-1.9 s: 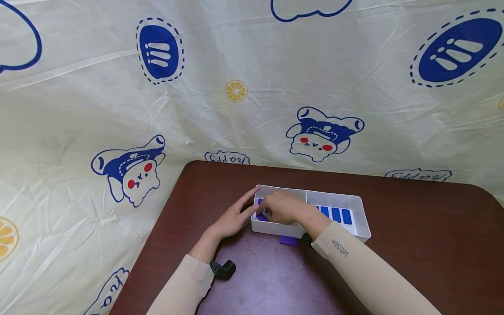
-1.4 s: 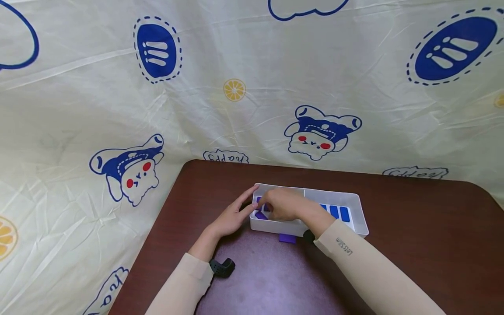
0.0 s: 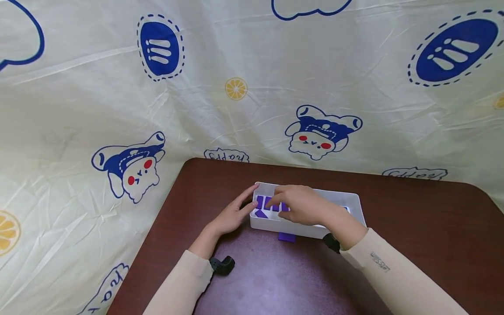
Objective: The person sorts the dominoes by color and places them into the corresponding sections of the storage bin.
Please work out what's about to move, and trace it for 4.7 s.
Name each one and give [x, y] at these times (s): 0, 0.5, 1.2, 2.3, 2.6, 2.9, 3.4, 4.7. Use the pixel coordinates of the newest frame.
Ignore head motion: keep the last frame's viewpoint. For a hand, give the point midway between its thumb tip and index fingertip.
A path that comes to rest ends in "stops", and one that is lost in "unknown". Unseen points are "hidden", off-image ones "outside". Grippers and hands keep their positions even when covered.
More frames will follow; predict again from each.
purple domino: [287, 237] [287, 237] [287, 237] [283, 236] [282, 236] [282, 236] [280, 240] [283, 250]
right hand: [281, 212] [284, 216] [291, 231] [291, 243] [291, 245] [290, 248] stops

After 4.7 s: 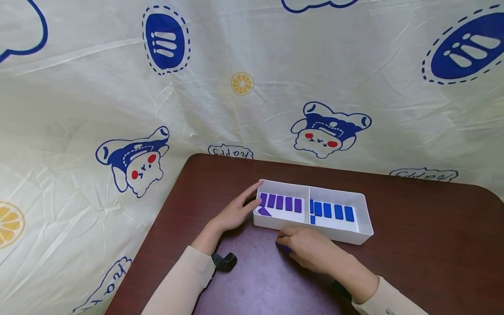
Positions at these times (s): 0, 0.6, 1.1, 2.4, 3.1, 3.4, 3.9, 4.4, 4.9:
purple domino: [287, 249] [286, 250] [286, 249] [285, 230] [284, 214] [282, 211] [282, 207] stops
right hand: [290, 245] [290, 248] [289, 248] [289, 231] [288, 217] [287, 214] [287, 209] stops

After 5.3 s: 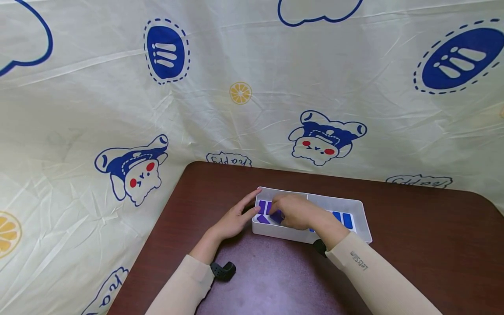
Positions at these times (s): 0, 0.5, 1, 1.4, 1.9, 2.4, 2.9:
right hand: [283, 218] [284, 220] [284, 221] [283, 220] [283, 219] [283, 216] [299, 208]

